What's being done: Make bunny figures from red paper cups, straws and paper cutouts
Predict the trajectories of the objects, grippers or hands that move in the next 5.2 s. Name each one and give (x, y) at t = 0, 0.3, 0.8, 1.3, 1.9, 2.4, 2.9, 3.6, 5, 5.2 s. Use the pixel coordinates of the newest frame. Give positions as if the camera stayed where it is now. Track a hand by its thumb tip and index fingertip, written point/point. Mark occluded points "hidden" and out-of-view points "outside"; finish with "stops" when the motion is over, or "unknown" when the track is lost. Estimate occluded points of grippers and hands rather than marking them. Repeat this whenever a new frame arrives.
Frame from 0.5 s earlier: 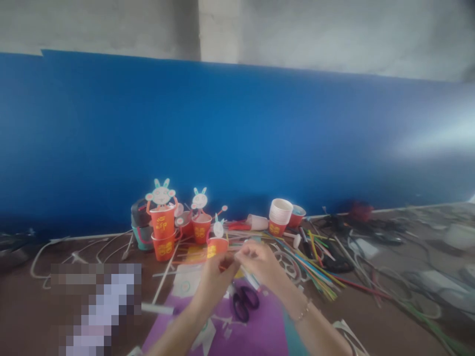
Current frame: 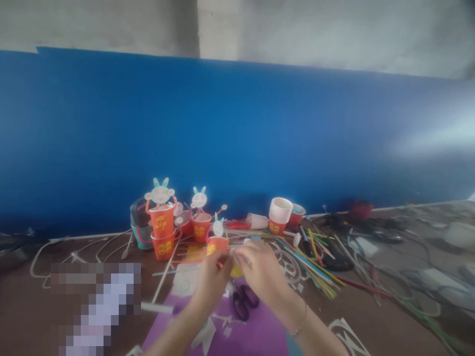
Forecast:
small round white paper cutout: (232, 252) (231, 252) (229, 251) (227, 249) hidden hidden hidden hidden (247, 240) (244, 224)
small glue bottle with pale blue cap: (248, 241) (248, 241) hidden hidden (239, 252) (239, 253) (251, 235) (249, 248) hidden (249, 250)
left hand: (233, 255)/(233, 268) (231, 257)/(234, 268) (229, 258)/(233, 268) (223, 253)/(225, 260) (220, 255)/(225, 255) (220, 255)/(223, 256) (222, 252)/(225, 252) (222, 255)/(224, 258) (220, 253)/(206, 234) (225, 254)/(214, 232)

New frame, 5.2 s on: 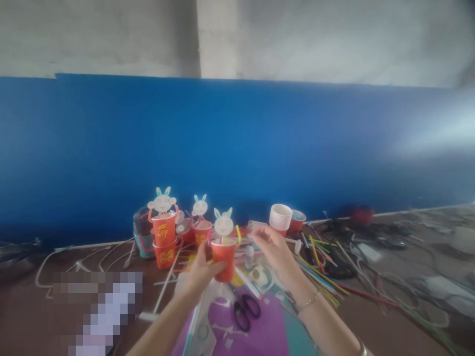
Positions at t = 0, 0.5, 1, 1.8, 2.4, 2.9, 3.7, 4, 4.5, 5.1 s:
red paper cup bunny figure: (223, 255) (223, 268) stops
small round white paper cutout: (243, 231) (238, 235) stops
left hand: (225, 262)/(215, 240) (227, 276)/(213, 249) stops
right hand: (252, 234)/(252, 238) (243, 233)/(239, 228) (240, 233)/(241, 230) (237, 232)/(238, 231) (234, 233)/(237, 231) (235, 233)/(240, 229) (234, 231)/(235, 231) (232, 234)/(234, 242) stops

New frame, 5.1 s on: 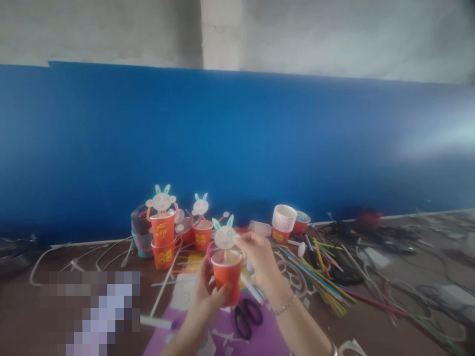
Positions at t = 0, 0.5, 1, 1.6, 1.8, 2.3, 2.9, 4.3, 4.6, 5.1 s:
red paper cup bunny figure: (227, 273) (228, 274) (225, 271) (215, 261) (209, 257) (211, 255) (212, 261) (214, 257) stops
small round white paper cutout: (237, 238) (238, 239) (235, 238) (228, 229) (221, 227) (223, 229) (221, 232) hidden hidden hidden
thin white tape roll: (292, 279) (292, 279) (292, 279) (292, 279) (292, 279) (292, 279) (292, 279) (291, 270) (259, 275) (234, 272)
left hand: (229, 279)/(213, 252) (229, 280)/(214, 253) (227, 277)/(211, 250) (219, 267)/(205, 245) (214, 264)/(199, 243) (214, 264)/(200, 244) (205, 257)/(198, 248) (207, 276)/(211, 282) (233, 276)/(234, 273) (230, 281)/(233, 275)
right hand: (234, 237)/(238, 243) (236, 238)/(239, 242) (233, 234)/(239, 229) (234, 235)/(232, 237) (232, 247)/(228, 241) (218, 263)/(219, 253) (221, 259)/(220, 256) (288, 273)/(290, 276) (258, 278)/(262, 285) (239, 279)/(240, 288)

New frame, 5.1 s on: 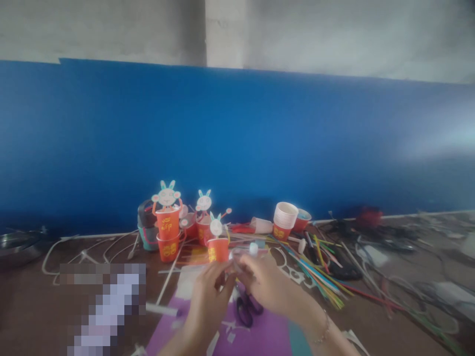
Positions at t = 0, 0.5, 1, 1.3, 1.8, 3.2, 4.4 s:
thin white tape roll: (237, 264) (234, 263) (235, 264) (237, 261) (288, 267) (300, 290) (300, 290)
left hand: (233, 273)/(235, 268) (230, 261)/(228, 268) (229, 261)/(226, 269) (213, 257)/(211, 263) (225, 261)/(223, 267) (223, 253)/(236, 252) (232, 267)/(223, 247)
right hand: (241, 272)/(242, 280) (237, 267)/(236, 274) (233, 269)/(235, 278) (245, 256)/(244, 267) (290, 271)/(287, 275) (230, 271)/(226, 278) (231, 265)/(231, 272)

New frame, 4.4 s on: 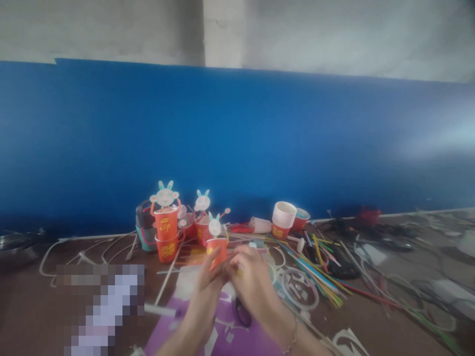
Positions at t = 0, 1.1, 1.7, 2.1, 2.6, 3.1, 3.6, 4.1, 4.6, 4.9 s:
small round white paper cutout: hidden (228, 262) (227, 258) (227, 256) hidden hidden hidden hidden hidden (221, 255)
left hand: (231, 267)/(222, 247) (233, 267)/(232, 276) (228, 261)/(228, 271) (227, 259)/(225, 271) (225, 263)/(225, 274) (225, 264)/(224, 276) (225, 266)/(225, 277) (225, 265)/(225, 278) (226, 264)/(225, 276) (221, 257)/(220, 268)
right hand: (230, 265)/(230, 272) (231, 258)/(230, 267) (227, 255)/(225, 263) (235, 254)/(231, 257) (231, 262)/(226, 268) (233, 261)/(230, 269) (231, 263)/(228, 271) (231, 264)/(229, 273) (237, 260)/(235, 268) (237, 264)/(241, 278)

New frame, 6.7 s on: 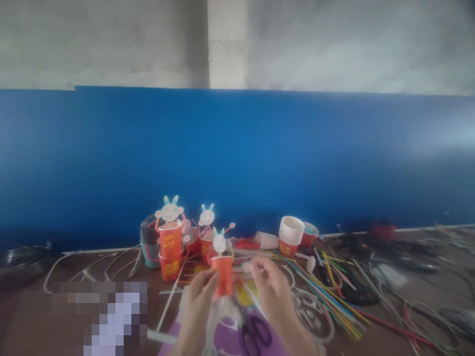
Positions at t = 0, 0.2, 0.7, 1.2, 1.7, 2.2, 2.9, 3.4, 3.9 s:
red paper cup bunny figure: (222, 272) (222, 272) (220, 279) (226, 285) (227, 287) (226, 288) (225, 289) stops
small round white paper cutout: (246, 267) (245, 249) (221, 248) (219, 254) (219, 254) (218, 256) (215, 254) stops
left hand: (221, 271)/(220, 274) (212, 253)/(206, 252) (215, 251)/(215, 252) (219, 256)/(220, 260) (221, 258)/(220, 261) (219, 256)/(221, 265) (216, 257)/(217, 260) (217, 255)/(216, 261) (216, 253)/(218, 255)
right hand: (253, 264)/(248, 270) (250, 247)/(248, 254) (227, 245)/(224, 250) (225, 247)/(223, 255) (226, 247)/(223, 253) (226, 248)/(222, 245) (232, 253)/(229, 245) (235, 258)/(227, 245) (237, 259)/(227, 244)

